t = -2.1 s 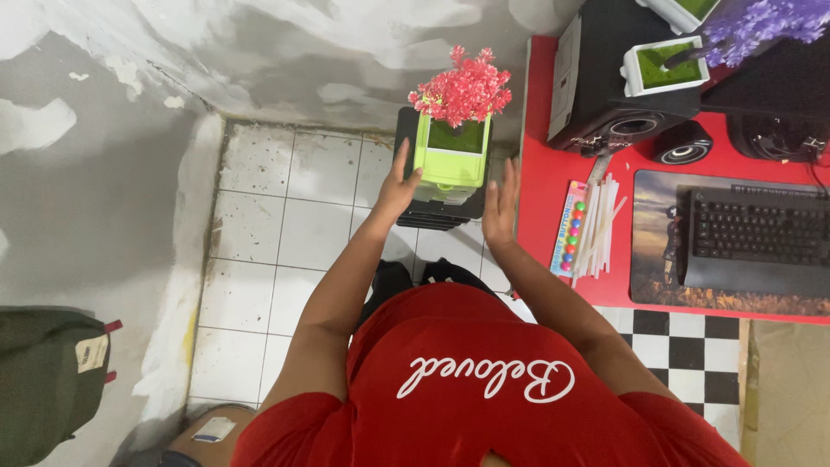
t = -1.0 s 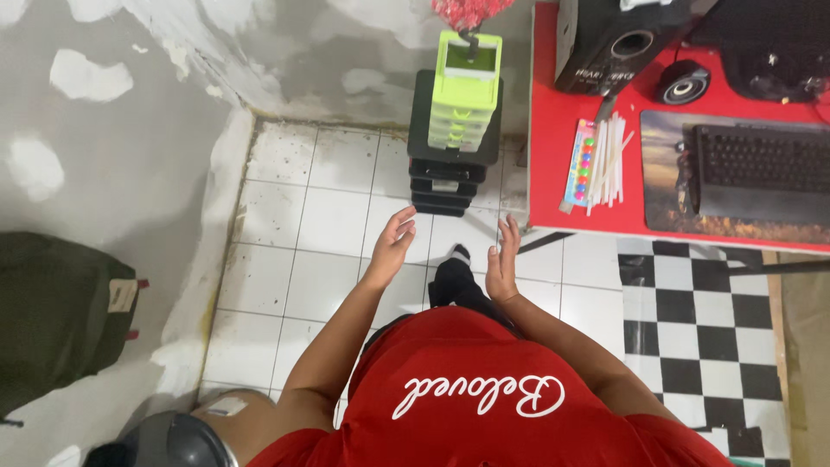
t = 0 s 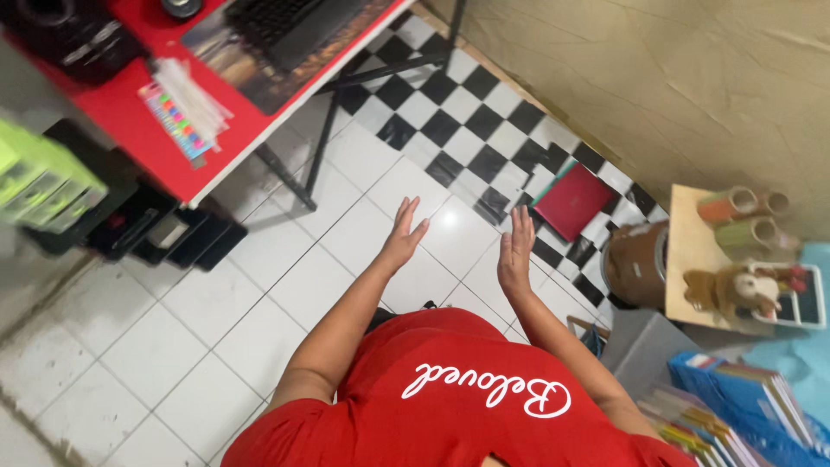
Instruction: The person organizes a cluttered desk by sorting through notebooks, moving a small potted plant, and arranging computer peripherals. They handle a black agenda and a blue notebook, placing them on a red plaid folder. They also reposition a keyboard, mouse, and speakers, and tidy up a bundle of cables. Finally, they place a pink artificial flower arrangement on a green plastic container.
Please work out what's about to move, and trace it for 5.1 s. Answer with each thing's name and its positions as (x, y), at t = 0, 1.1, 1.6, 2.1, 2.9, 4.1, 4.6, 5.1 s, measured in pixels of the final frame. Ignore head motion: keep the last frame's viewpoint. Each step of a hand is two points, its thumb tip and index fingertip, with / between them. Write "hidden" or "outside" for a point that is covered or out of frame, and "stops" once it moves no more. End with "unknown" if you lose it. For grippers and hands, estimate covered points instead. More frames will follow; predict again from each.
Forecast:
green and tan striped cup: (746, 235) (746, 235) (746, 235) (746, 235) (746, 235) (752, 206) (746, 155) (752, 134)
left hand: (427, 222)/(418, 198) (634, 194)/(643, 184) (722, 245)/(735, 233) (768, 234)/(772, 219) (768, 183)/(758, 172) (804, 178)/(786, 162) outside/(785, 113) (821, 130)/(799, 98)
right hand: (505, 233)/(512, 209) (680, 267)/(697, 271) (754, 289)/(775, 292) (794, 251)/(821, 243) (761, 226)/(766, 219) (820, 198)/(816, 193) outside outside/(790, 97)

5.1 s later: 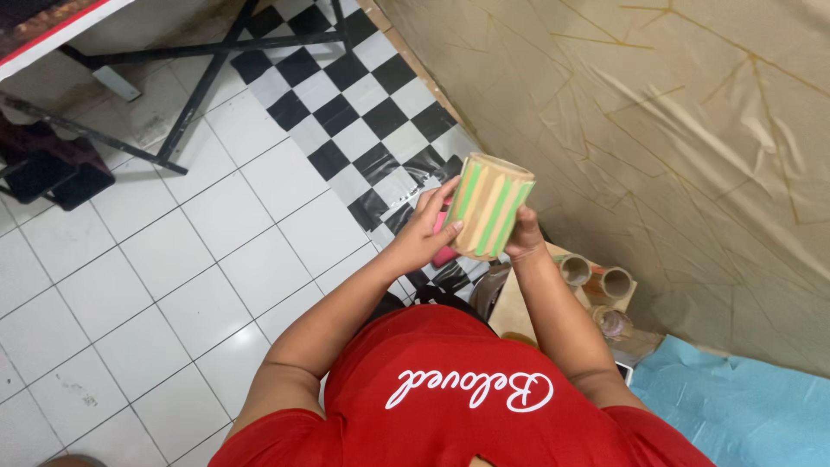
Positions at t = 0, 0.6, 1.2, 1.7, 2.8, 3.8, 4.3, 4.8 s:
green and tan striped cup: (488, 206) (315, 226) (161, 196) (88, 118) outside outside outside outside
left hand: (460, 225)/(455, 179) (284, 265)/(274, 196) (191, 219)/(102, 192) (103, 133)/(56, 106) outside outside outside outside
right hand: (519, 207)/(482, 174) (323, 219)/(299, 196) (137, 210)/(138, 185) (50, 107)/(54, 101) outside outside outside outside

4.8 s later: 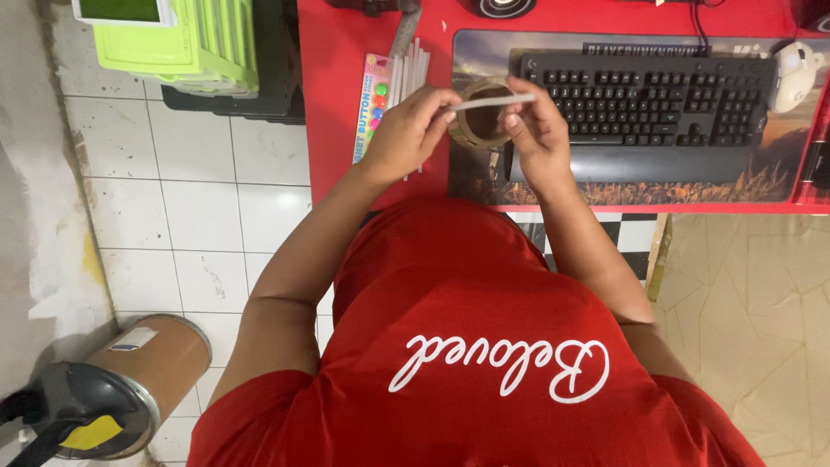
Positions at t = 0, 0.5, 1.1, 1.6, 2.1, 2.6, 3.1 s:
translucent white stick: (492, 102) (512, 111) (517, 111) (537, 114) (559, 96) (512, 98) (499, 106)
left hand: (452, 115)/(454, 103) (481, 133)/(488, 116) (486, 127)/(506, 113) (488, 122)/(496, 107) (492, 119)/(508, 95) (406, 88)/(413, 64) (394, 116)/(388, 103)
right hand: (507, 115)/(505, 95) (534, 106)/(525, 103) (543, 102)/(534, 100) (574, 110)/(569, 105) (612, 87)/(605, 81) (530, 89)/(546, 71) (507, 94)/(513, 69)

